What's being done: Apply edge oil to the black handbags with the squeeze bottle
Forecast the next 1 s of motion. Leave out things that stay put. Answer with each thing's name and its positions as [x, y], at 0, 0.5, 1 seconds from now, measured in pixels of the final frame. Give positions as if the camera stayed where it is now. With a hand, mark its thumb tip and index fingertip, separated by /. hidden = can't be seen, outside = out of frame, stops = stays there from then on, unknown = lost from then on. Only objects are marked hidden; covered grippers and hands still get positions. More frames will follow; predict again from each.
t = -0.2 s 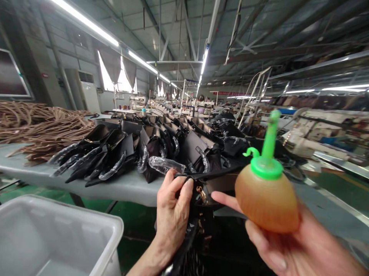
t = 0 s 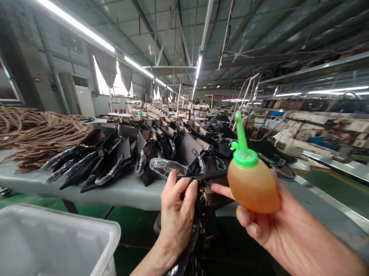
oil squeeze bottle with green nozzle: [253, 180] [245, 186] [244, 176]
black handbag with plastic-wrapped handles: [199, 211] [206, 213] [198, 207]
left hand: [192, 181]/[193, 199] [199, 182]/[201, 201] [190, 177]/[193, 194]
right hand: [256, 179]/[232, 178] [251, 176]/[228, 182] [246, 165]/[221, 174]

